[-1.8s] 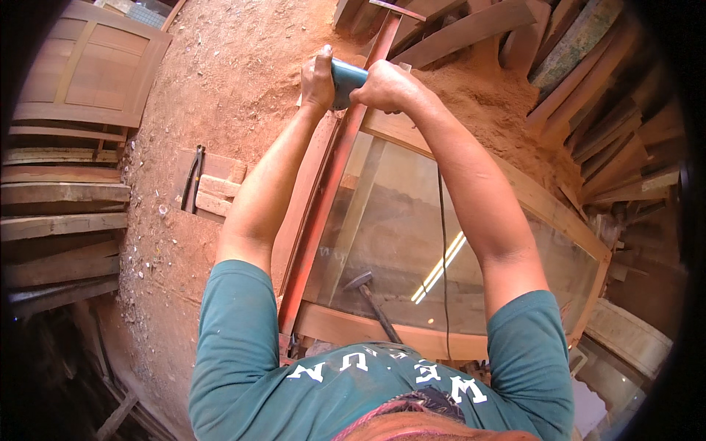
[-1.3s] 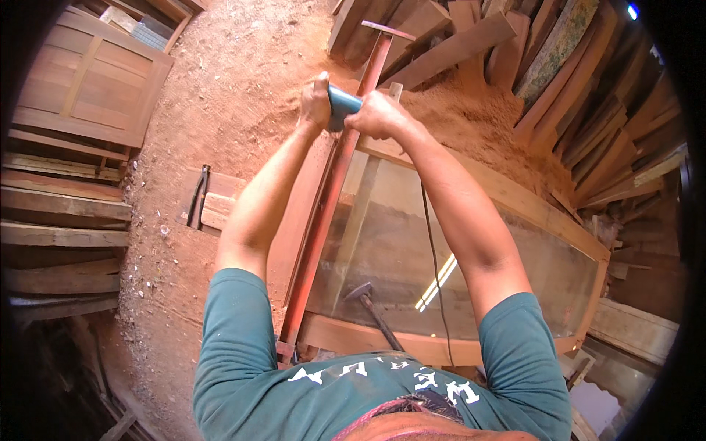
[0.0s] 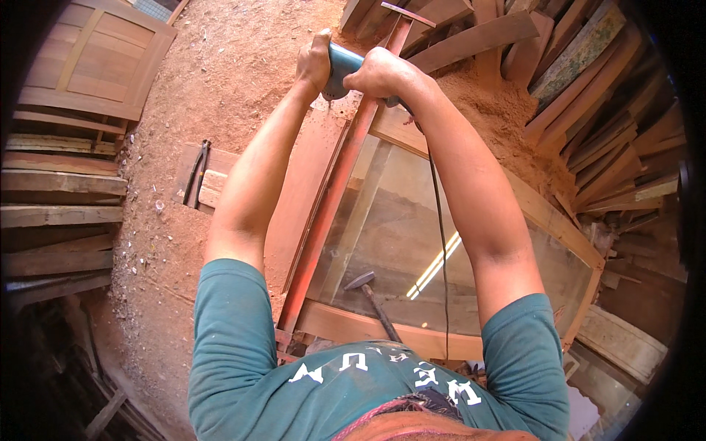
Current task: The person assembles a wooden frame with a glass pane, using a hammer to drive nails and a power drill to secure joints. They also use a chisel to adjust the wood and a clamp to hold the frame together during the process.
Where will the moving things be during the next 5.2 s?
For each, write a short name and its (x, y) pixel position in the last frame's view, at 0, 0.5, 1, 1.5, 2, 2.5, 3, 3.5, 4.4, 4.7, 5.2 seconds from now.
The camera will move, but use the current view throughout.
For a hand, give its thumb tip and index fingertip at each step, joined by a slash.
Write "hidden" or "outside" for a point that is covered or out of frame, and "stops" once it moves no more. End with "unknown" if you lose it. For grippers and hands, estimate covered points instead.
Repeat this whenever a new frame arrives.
teal corded power drill: (343, 67) (349, 68) (349, 71) (352, 77) (353, 79) (354, 83) (508, 141) (526, 375) (439, 339) (434, 342) (434, 342)
left hand: (324, 28)/(330, 52) (328, 29)/(334, 53) (330, 34)/(333, 59) (334, 39)/(336, 64) (334, 41)/(336, 65) (336, 46)/(342, 67) (512, 67)/(501, 86) (524, 312)/(530, 301) (459, 344)/(481, 315) (457, 349)/(479, 323) (463, 348)/(485, 330)
right hand: (351, 85)/(373, 89) (357, 84)/(377, 90) (356, 88)/(376, 91) (360, 93)/(375, 93) (358, 95)/(376, 97) (360, 100)/(378, 105) (485, 203)/(477, 199) (491, 395)/(495, 392) (429, 338)/(428, 341) (428, 341)/(429, 339) (525, 351)/(531, 355)

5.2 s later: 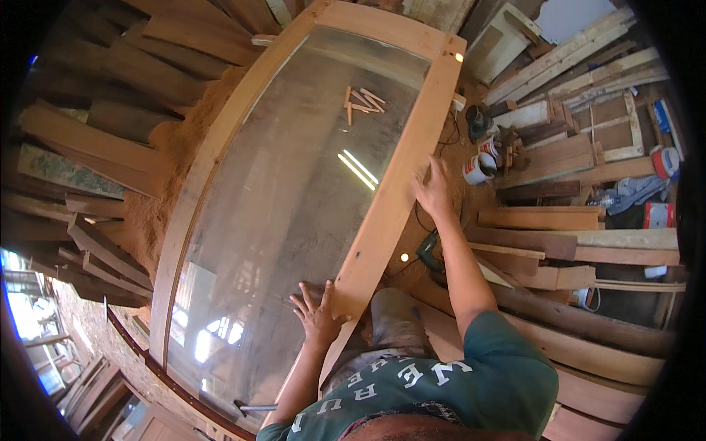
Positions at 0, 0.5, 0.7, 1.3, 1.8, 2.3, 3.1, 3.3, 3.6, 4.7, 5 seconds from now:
dark-handled hammer: (254, 408) (254, 408) (254, 408) (254, 408) (248, 400) (225, 355) (217, 390) (217, 402) (217, 414) outside outside
bunch of wooden pegs: (362, 103) (346, 103) (328, 132) (233, 357) (230, 382) stops
small wooden peg: hidden hidden hidden hidden (234, 383) (232, 384) outside outside outside (256, 439) (255, 436)
left hand: (348, 318)/(330, 283) (338, 316)/(316, 292) (335, 324)/(307, 305) (303, 398)/(280, 396) (261, 415)/(255, 413) (233, 378)/(237, 381) outside outside (256, 437)/(254, 437) (258, 437)/(251, 437) outside
right hand: (415, 175)/(431, 154) (338, 110)/(338, 94) (323, 139)/(312, 122) (246, 361)/(231, 360) (267, 396)/(259, 387) (242, 350)/(241, 341) (230, 381)/(229, 377) (229, 393)/(228, 389) (227, 406)/(225, 401) outside/(241, 440) (246, 440)/(240, 437)

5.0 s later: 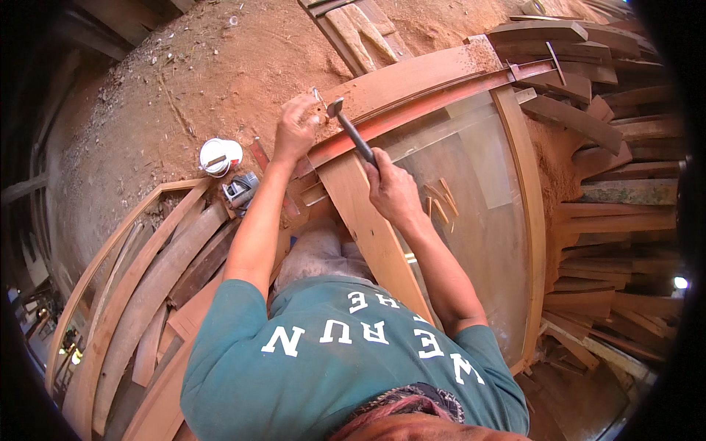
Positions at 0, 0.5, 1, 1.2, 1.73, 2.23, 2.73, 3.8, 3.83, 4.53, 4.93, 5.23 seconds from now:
dark-handled hammer: (354, 136) (356, 134) (384, 144) (356, 125) (353, 139) (359, 138) (373, 141) (468, 186) (468, 183) (405, 150) (411, 153) (399, 141)
small wooden peg: hidden hidden hidden hidden hidden hidden hidden hidden hidden (330, 122) (307, 99) (305, 106)
left hand: (311, 112)/(306, 98) (295, 96)/(295, 108) (295, 93)/(294, 107) (295, 94)/(294, 103) (296, 94)/(296, 107) (298, 93)/(299, 102) (287, 96)/(302, 104) (355, 204)/(356, 197) (356, 203)/(356, 195) (341, 124)/(340, 121) (313, 99)/(308, 98) (316, 107)/(311, 101)
right hand: (370, 162)/(376, 148) (366, 169)/(377, 166) (370, 166)/(380, 161) (368, 154)/(380, 153) (366, 165)/(377, 164) (362, 161)/(376, 161) (384, 167)/(397, 168) (456, 202)/(460, 202) (456, 200)/(460, 200) (382, 172)/(388, 172) (390, 175)/(396, 174) (388, 168)/(396, 163)

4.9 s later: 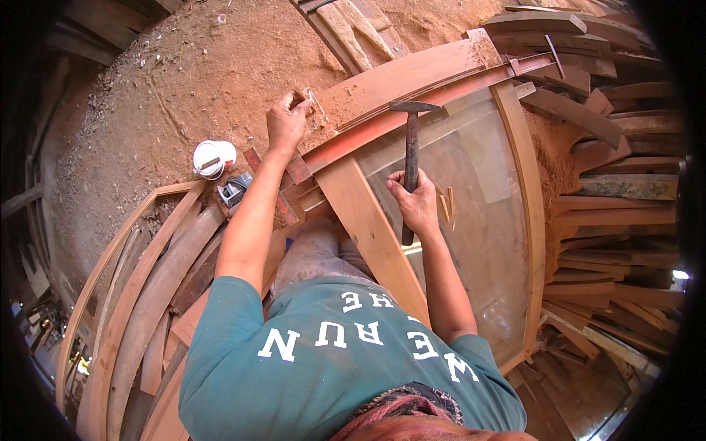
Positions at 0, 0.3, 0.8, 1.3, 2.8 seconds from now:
dark-handled hammer: (411, 158) (400, 146) (360, 139) (343, 131) (445, 164)
left hand: (309, 102)/(303, 101) (312, 111)/(307, 105) (287, 95)/(283, 101) (289, 92)/(289, 104) (270, 95)/(263, 100)
right hand: (390, 181)/(396, 180) (388, 174)/(396, 168) (364, 162)/(371, 153) (358, 154)/(369, 149) (432, 185)/(442, 187)

